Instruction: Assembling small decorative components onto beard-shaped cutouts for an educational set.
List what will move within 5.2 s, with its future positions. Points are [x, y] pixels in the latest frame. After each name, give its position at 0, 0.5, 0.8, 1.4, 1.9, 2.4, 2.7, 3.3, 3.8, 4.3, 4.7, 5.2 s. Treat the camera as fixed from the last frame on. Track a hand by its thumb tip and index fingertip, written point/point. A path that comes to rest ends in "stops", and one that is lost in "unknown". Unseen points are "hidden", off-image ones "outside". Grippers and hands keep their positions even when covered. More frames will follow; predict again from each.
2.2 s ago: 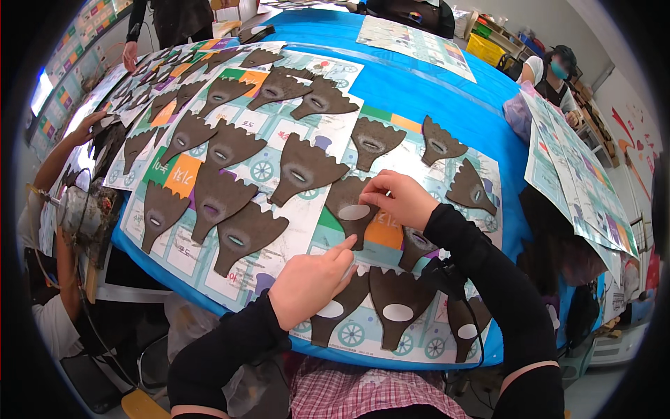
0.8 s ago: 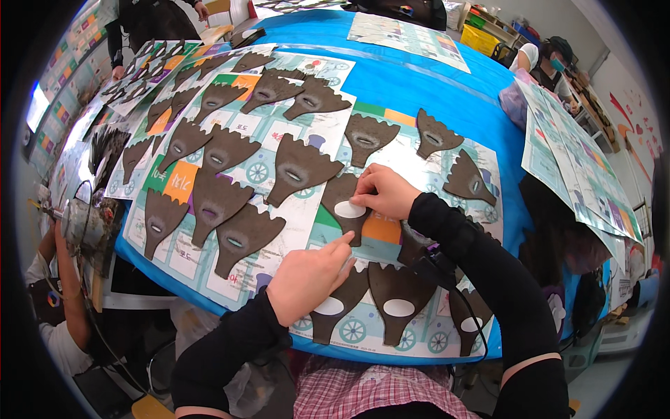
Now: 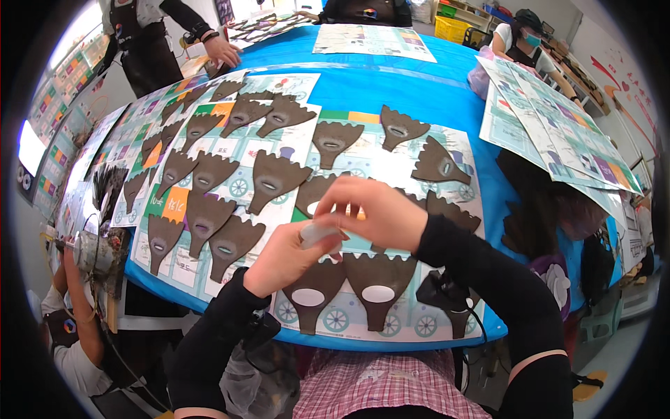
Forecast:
white oval patch: hidden [403, 211] [406, 208] [393, 225] stops
white oval patch: hidden hidden hidden hidden hidden hidden hidden [464, 210] [447, 239] stops
stack of white oval patches: [318, 235] [346, 211] [373, 260] [376, 262] [380, 245] [378, 248] [376, 249] [414, 254] hidden hidden hidden [428, 249]
left hand: [335, 239]/[339, 237] [365, 216]/[368, 218] [379, 262]/[376, 253] [377, 270]/[387, 248] [379, 254]/[378, 246] [371, 253]/[367, 245] [393, 254]/[395, 246] [424, 259]/[418, 258] [431, 287]/[423, 279] [430, 286]/[422, 278] [424, 271]/[423, 264] [446, 257]/[440, 251]
right hand: [325, 221]/[325, 211] [416, 208]/[413, 195] [418, 207]/[420, 209] [404, 220]/[410, 221] [404, 221]/[411, 222] [399, 225]/[420, 215] [398, 234]/[401, 222] [475, 212]/[474, 217] [458, 236]/[461, 236] [456, 236]/[461, 238] [452, 240]/[462, 238] [450, 242]/[448, 233]

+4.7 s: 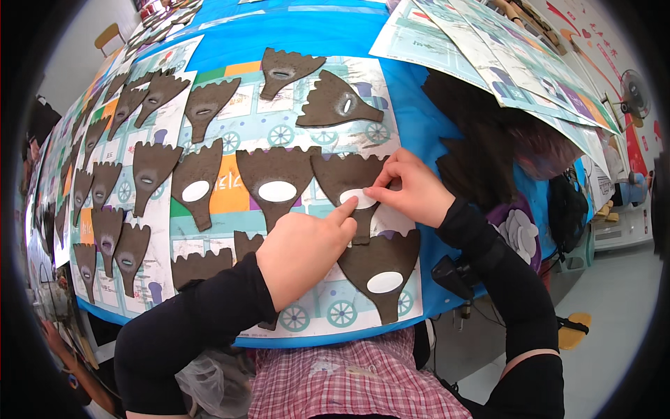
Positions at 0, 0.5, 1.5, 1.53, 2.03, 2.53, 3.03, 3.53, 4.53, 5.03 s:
white oval patch: hidden hidden [342, 111] [341, 113] [336, 125] [334, 127] [330, 125] [328, 121] stops
white oval patch: hidden hidden hidden hidden hidden hidden hidden hidden [273, 115] [303, 75]
stack of white oval patches: hidden [323, 219] hidden hidden hidden hidden hidden hidden [264, 115] hidden
brown beard-shaped cutout: [337, 103] [337, 103] [326, 103] [326, 102] [320, 93] stops
left hand: [332, 244]/[328, 236] [348, 229]/[344, 218] [325, 166]/[325, 163] [325, 168]/[325, 164] [320, 172]/[320, 169] [318, 169]/[320, 165] [311, 148]/[311, 143] [299, 147]/[312, 140] [269, 96]/[285, 93] [266, 125]/[281, 105]
right hand: [369, 195]/[384, 190] [345, 210]/[339, 198] [353, 104]/[355, 109] [351, 104]/[353, 109] [344, 118]/[362, 126] [341, 120]/[358, 125] [342, 121]/[355, 126] [360, 131]/[346, 114] [284, 111]/[289, 121] [315, 70]/[323, 75]

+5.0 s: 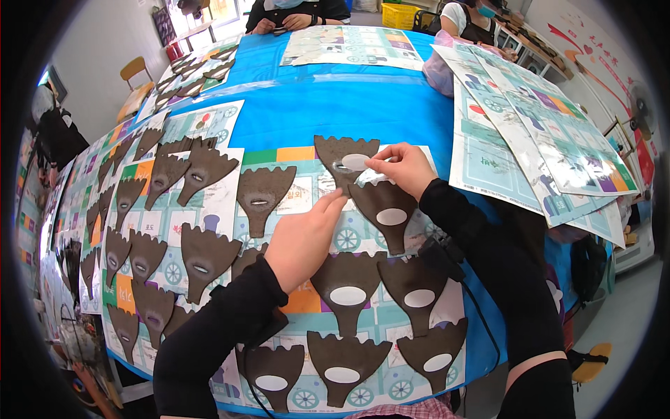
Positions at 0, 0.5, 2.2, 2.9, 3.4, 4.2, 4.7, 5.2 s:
white oval patch: [356, 162] [346, 165] stops
white oval patch: hidden hidden hidden hidden hidden [236, 213] [265, 190] [269, 197]
left hand: [328, 224]/[341, 202] [325, 218]/[341, 199] [320, 191]/[338, 170] [314, 190]/[335, 171] [316, 169]/[329, 158] [211, 186]/[249, 199] [251, 236]/[255, 223] [251, 242]/[254, 223]
right hand: [369, 159]/[374, 162] [358, 163]/[363, 167] [361, 168]/[370, 163] [371, 181]/[353, 172] [359, 174]/[341, 163] [249, 195]/[252, 188] [273, 179]/[290, 183] [276, 188]/[292, 195]

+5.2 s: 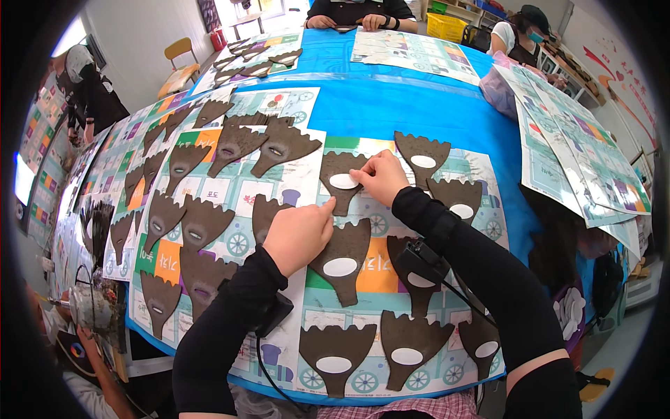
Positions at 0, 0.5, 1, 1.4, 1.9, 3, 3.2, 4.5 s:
stack of white oval patches: hidden hidden hidden [217, 383] [239, 404] [302, 408] outside hidden
printed poster sheet with beard cutouts: [223, 226] [223, 226] [223, 226] [223, 226] [223, 226] [361, 232] [390, 255] [396, 267]
left hand: [327, 221]/[329, 203] [340, 206]/[337, 183] [310, 172]/[311, 173] [191, 337]/[210, 366] [220, 380]/[228, 366] [294, 382]/[302, 402] [352, 399]/[353, 418] [459, 374]/[461, 354]
right hand: [351, 174]/[364, 182] [349, 178]/[361, 183] [363, 143]/[378, 154] [481, 286]/[471, 286] [301, 379]/[298, 348] [481, 356]/[473, 326] [498, 347]/[492, 323] [488, 335]/[491, 334]

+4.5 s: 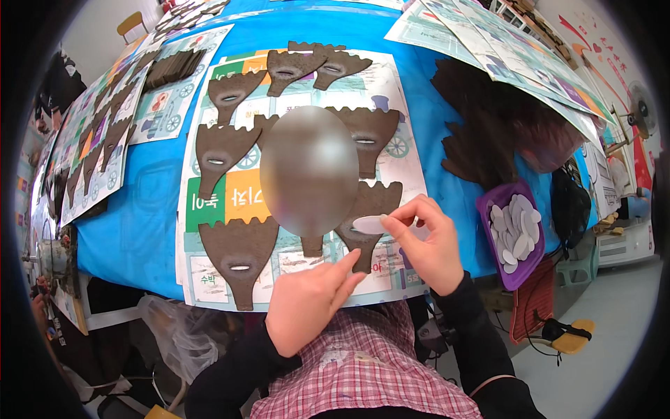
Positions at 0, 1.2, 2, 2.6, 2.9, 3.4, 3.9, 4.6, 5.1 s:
white oval patch: hidden hidden hidden hidden hidden hidden hidden [242, 302] [246, 263]
stack of white oval patches: hidden hidden hidden hidden hidden hidden hidden [231, 316] [241, 325]
left hand: [357, 276]/[355, 249] [350, 263]/[348, 233] [316, 274]/[324, 240] [303, 271]/[308, 237] [304, 273]/[308, 236] [319, 261]/[308, 217] [276, 239]/[279, 204] [248, 314]/[242, 304] [253, 320]/[245, 289]
right hand: [387, 225]/[393, 225] [375, 224]/[396, 216] [329, 286]/[330, 274] [332, 206]/[341, 205] [335, 205]/[344, 206] [336, 207]/[345, 208] [313, 236]/[327, 218] [257, 300]/[254, 286] [263, 258]/[273, 254]

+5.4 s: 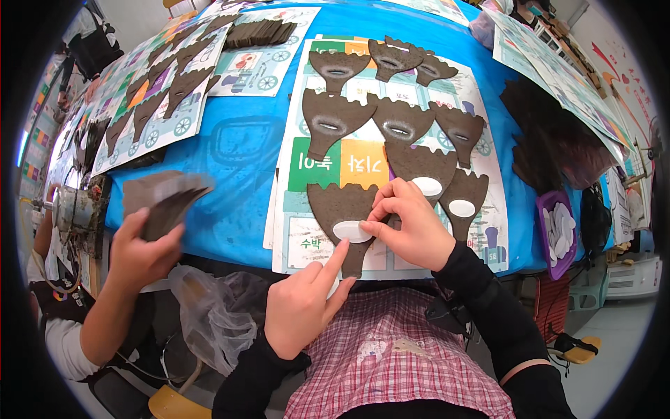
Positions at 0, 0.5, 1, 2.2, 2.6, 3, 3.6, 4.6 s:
white oval patch: hidden hidden hidden [336, 132] [402, 115] [410, 103] [393, 137] [394, 141]
stack of white oval patches: [333, 287] [355, 273] hidden hidden hidden hidden hidden hidden
left hand: [344, 281]/[346, 243] [365, 263]/[348, 208] [320, 175]/[319, 158] [350, 41]/[369, 74] [398, 42]/[437, 88] [391, 118]/[386, 106] [380, 191]/[388, 151] [393, 197]/[397, 154]
right hand: [369, 228]/[379, 226] [351, 277]/[351, 262] [349, 120]/[352, 125] [354, 113]/[361, 83] [404, 110]/[408, 95] [424, 105]/[422, 109] [407, 136]/[409, 136] [407, 138]/[412, 137]

